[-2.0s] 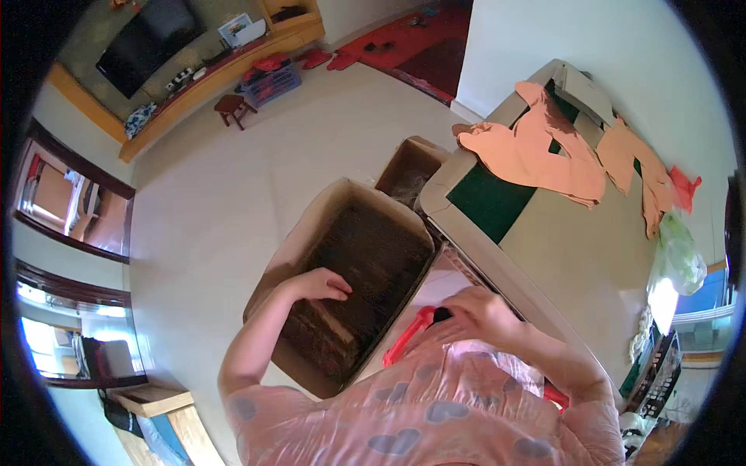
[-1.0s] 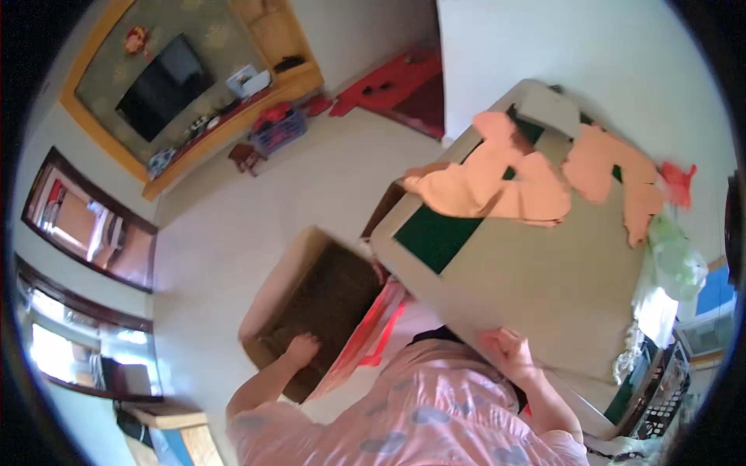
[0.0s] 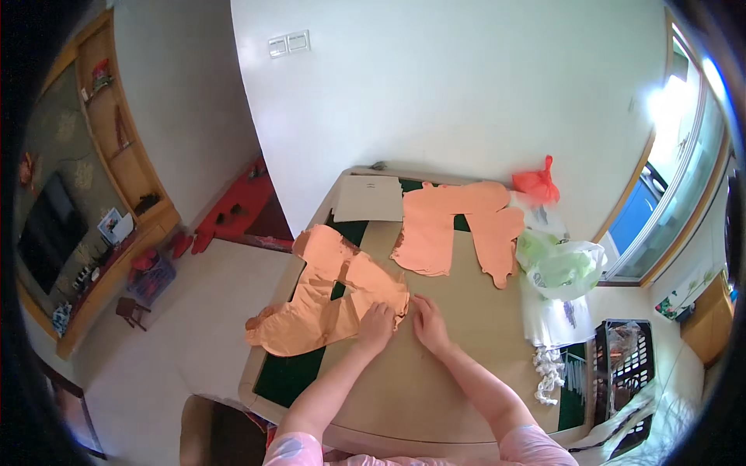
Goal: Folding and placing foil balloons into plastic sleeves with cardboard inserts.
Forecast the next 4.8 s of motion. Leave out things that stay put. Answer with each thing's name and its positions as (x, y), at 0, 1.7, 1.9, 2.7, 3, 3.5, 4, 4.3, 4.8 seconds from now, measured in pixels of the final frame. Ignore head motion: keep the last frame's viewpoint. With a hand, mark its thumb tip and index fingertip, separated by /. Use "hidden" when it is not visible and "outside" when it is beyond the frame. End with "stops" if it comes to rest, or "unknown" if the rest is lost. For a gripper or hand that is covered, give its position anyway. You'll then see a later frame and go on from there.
rose gold letter A foil balloon: (336, 301) (344, 286) (234, 288) (368, 309) (403, 354) (454, 372) (459, 365) (458, 355) (475, 337)
left hand: (393, 323)/(392, 314) (280, 279)/(280, 273) (199, 262)/(201, 254) (414, 371)/(426, 364) (430, 436)/(442, 430) (390, 337)/(382, 331) (405, 323)/(405, 318) (386, 332)/(386, 320) (419, 380)/(426, 359)
right hand: (419, 314)/(414, 300) (388, 319)/(378, 310) (403, 317)/(395, 308) (474, 302)/(466, 287) (444, 373)/(438, 356) (476, 387)/(486, 366) (472, 383)/(483, 362) (501, 368)/(509, 351) (543, 362)/(546, 352)

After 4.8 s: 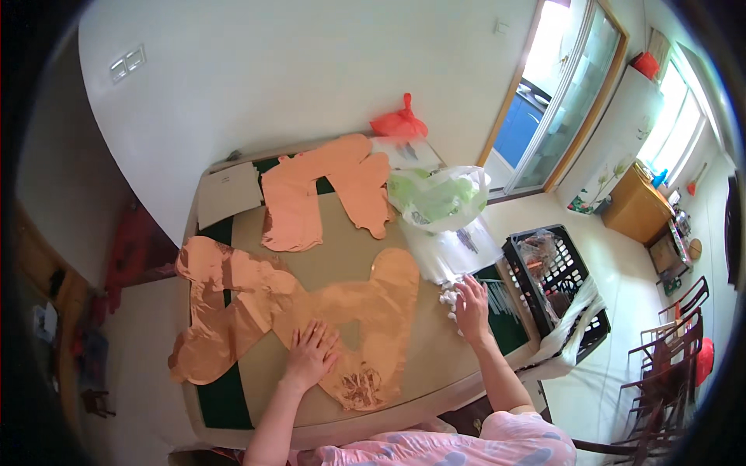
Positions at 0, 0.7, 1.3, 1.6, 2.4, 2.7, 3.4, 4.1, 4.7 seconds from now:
rose gold forked letter foil balloon: (362, 190) (360, 181) (367, 137) (367, 133) (330, 314) (340, 313) (343, 315) (338, 322) (362, 318)
left hand: (338, 356)/(336, 333) (342, 304)/(340, 284) (370, 251)/(366, 234) (364, 262)/(361, 242) (327, 361)/(322, 344) stops
right hand: (457, 297)/(456, 286) (360, 208)/(367, 203) (411, 117)/(405, 124) (387, 144)/(391, 147) (353, 351)/(346, 331) (351, 347)/(345, 326) (347, 259)/(349, 261) (343, 299)/(346, 292) (367, 301)/(370, 283)

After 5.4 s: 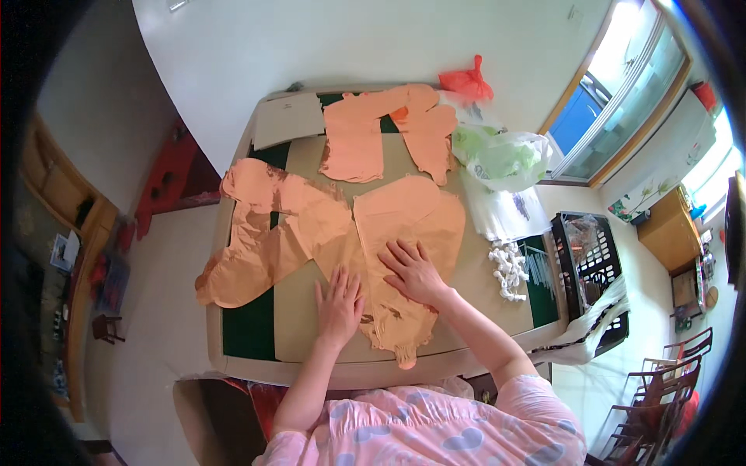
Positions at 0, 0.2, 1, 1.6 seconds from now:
left hand: (363, 298)/(357, 278) (388, 317)/(390, 293) (348, 189)/(349, 181) (337, 180)/(337, 176)
right hand: (387, 279)/(383, 253) (389, 280)/(385, 255) (375, 187)/(366, 173) (365, 178)/(359, 167)

